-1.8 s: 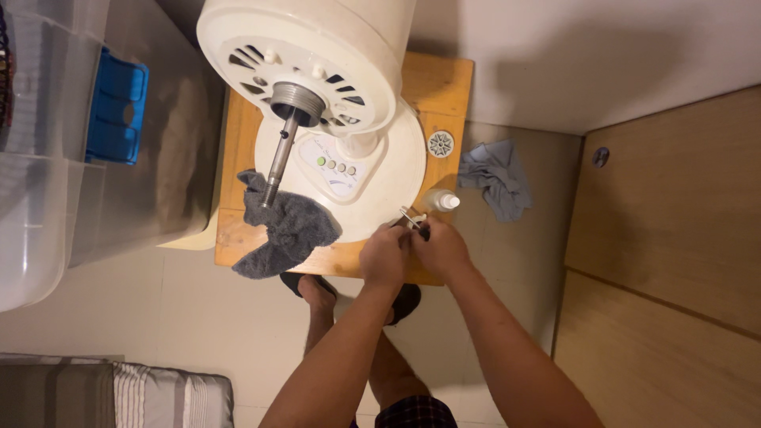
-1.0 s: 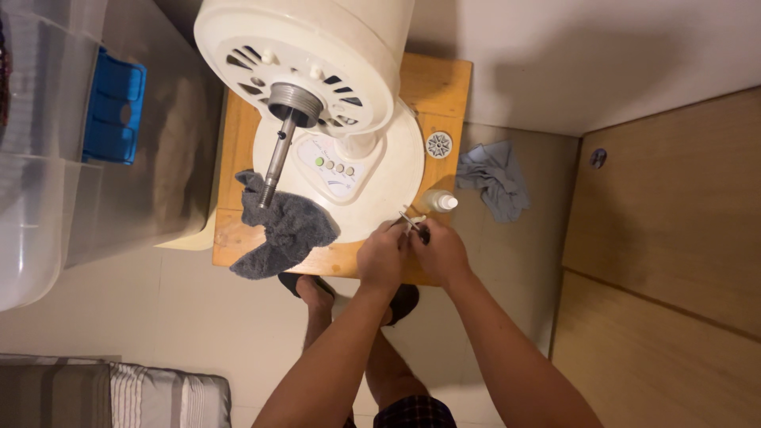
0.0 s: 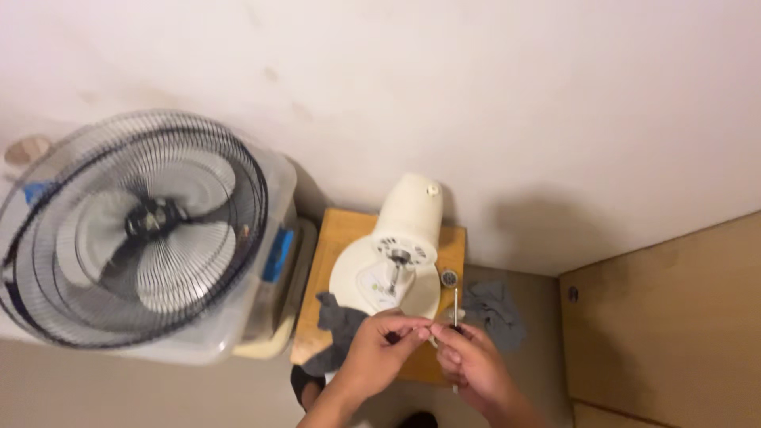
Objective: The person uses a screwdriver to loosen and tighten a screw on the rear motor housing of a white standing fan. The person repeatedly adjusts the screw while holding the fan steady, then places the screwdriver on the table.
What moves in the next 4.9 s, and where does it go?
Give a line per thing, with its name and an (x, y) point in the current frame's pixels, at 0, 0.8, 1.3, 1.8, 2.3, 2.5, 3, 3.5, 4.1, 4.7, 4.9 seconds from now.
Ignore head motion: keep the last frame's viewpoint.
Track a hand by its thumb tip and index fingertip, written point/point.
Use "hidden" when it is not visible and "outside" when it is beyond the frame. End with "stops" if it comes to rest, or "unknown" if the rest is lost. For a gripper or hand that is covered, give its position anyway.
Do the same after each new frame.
screwdriver with black grip: (455, 326) (425, 296) (441, 297) (436, 288) (440, 290) (433, 279) (416, 276) (416, 274) (416, 274) (420, 273) (423, 272)
left hand: (428, 333)/(431, 325) (392, 300)/(395, 303) (409, 305)/(415, 304) (406, 298)/(410, 297) (400, 285)/(410, 286) (387, 257)/(395, 251) (409, 197)/(387, 171) (417, 209)/(391, 175) stops
right hand: (443, 326)/(434, 333) (411, 301)/(407, 313) (423, 302)/(422, 311) (415, 295)/(413, 300) (414, 286)/(413, 287) (410, 278)/(415, 278) (398, 268)/(406, 267) (400, 264)/(406, 266) (399, 262)/(407, 267) (405, 260)/(406, 272) (407, 259)/(407, 280)

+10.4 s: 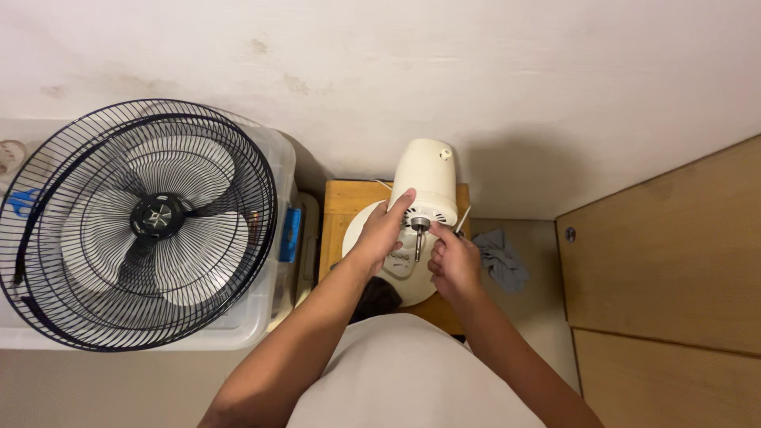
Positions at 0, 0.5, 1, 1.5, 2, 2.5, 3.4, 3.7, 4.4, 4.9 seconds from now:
screwdriver with black grip: (459, 229) (459, 226) (449, 279) (442, 269) (443, 270) (442, 269) (437, 265) stops
left hand: (409, 192)/(412, 204) (410, 190)/(413, 203) (389, 226)/(397, 230) (421, 238)/(421, 251) (421, 241)/(423, 250) (417, 241)/(424, 245) (427, 243)/(444, 248) (431, 239)/(448, 246) (431, 246)/(446, 250) (427, 243)/(441, 246)
right hand: (436, 225)/(437, 234) (440, 225)/(433, 231) (450, 266)/(447, 264) (442, 257)/(435, 260) (443, 255)/(434, 258) (446, 254)/(433, 256) (442, 253)/(431, 253) (436, 265)/(428, 268) (437, 280)/(429, 288) (440, 280)/(431, 287)

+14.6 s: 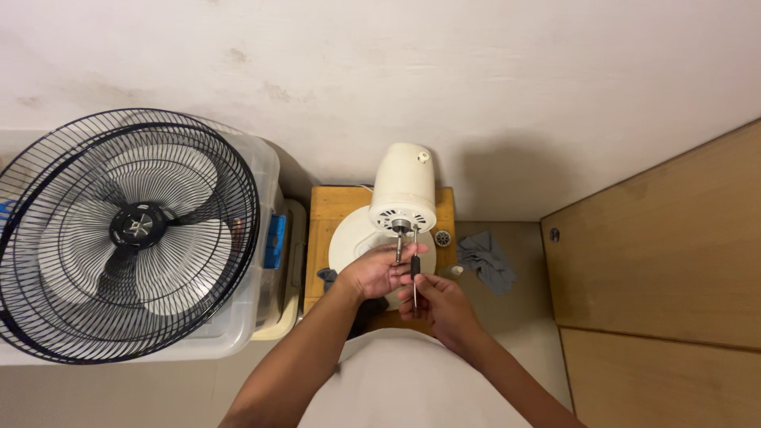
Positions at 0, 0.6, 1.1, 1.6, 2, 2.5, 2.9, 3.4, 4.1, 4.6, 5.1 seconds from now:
left hand: (409, 245)/(422, 251) (412, 244)/(421, 250) (414, 241)/(422, 249) (417, 241)/(416, 252) (416, 238)/(424, 248) (415, 243)/(419, 250) (418, 240)/(414, 246) (416, 241)/(413, 250) (410, 242)/(419, 250) (411, 242)/(424, 245) (401, 244)/(407, 260)

